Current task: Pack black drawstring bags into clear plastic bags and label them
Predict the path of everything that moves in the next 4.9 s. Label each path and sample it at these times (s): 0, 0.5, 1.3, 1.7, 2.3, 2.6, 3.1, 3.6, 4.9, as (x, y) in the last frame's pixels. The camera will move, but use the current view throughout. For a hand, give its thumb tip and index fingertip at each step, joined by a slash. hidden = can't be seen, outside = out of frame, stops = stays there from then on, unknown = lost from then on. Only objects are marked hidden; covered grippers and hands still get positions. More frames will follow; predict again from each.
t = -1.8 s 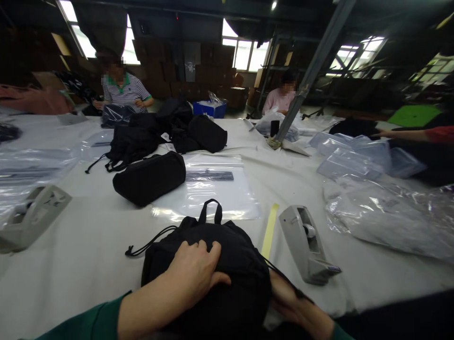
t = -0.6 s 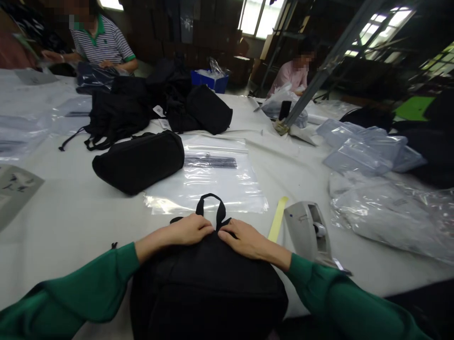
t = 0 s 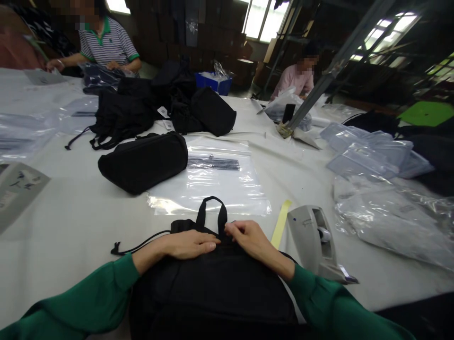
black drawstring bag: (211, 288) (211, 275) (209, 269) (196, 245) (200, 246) (208, 254) (222, 262) (215, 247) (215, 247)
black drawstring bag: (143, 162) (143, 162) (143, 162) (143, 162) (114, 159) (110, 158) stops
clear plastic bag: (211, 178) (211, 178) (211, 178) (211, 178) (211, 178) (211, 178) (211, 178) (210, 174) (201, 176)
left hand: (215, 240)/(222, 239) (197, 207)/(198, 203) (208, 228)/(208, 232) (203, 215)/(205, 209) (109, 155)/(104, 148) (192, 191)/(200, 183) (202, 240)/(211, 229) (214, 213)/(214, 213) (246, 194)/(243, 192)
right hand: (228, 219)/(225, 227) (217, 209)/(215, 206) (224, 232)/(222, 239) (227, 227)/(224, 231) (228, 233)/(225, 240) (226, 234)/(219, 238) (212, 233)/(209, 233) (225, 191)/(227, 190) (237, 180)/(240, 181)

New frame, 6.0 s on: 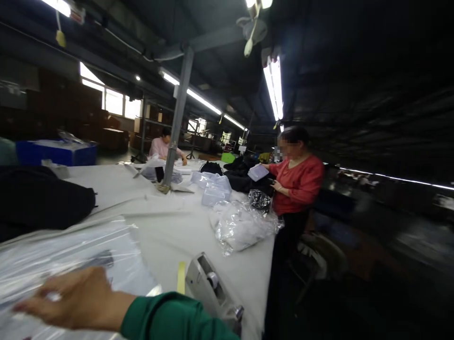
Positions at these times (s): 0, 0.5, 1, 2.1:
clear plastic bag: hidden (58, 302) outside outside

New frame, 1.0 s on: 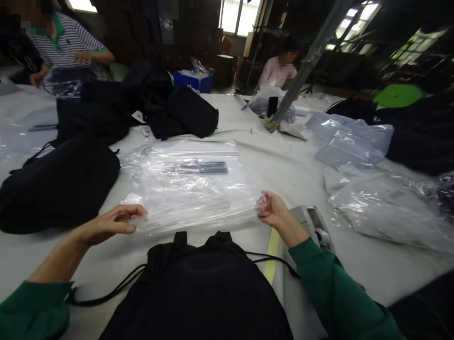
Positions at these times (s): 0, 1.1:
black drawstring bag: (202, 295) (196, 308)
clear plastic bag: (195, 194) (191, 203)
left hand: (136, 215)/(140, 214) (145, 273)/(151, 273)
right hand: (259, 190)/(266, 199) (241, 256)/(244, 259)

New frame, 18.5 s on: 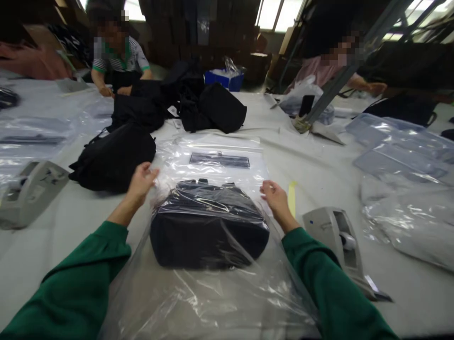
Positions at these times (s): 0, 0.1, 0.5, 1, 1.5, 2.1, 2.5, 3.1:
clear plastic bag: (209, 260) (208, 268) (205, 257) (205, 268) (205, 268) (205, 270) (200, 275) (199, 267)
left hand: (157, 170)/(151, 166) (133, 177)/(129, 163) (160, 331)/(183, 296) outside/(188, 280) (162, 325)/(169, 325) outside (201, 332)/(219, 300) outside/(221, 324)
right hand: (267, 182)/(264, 186) (296, 190)/(279, 187) (240, 311)/(228, 280) (263, 308)/(249, 305) outside/(260, 325) outside outside/(245, 312) outside

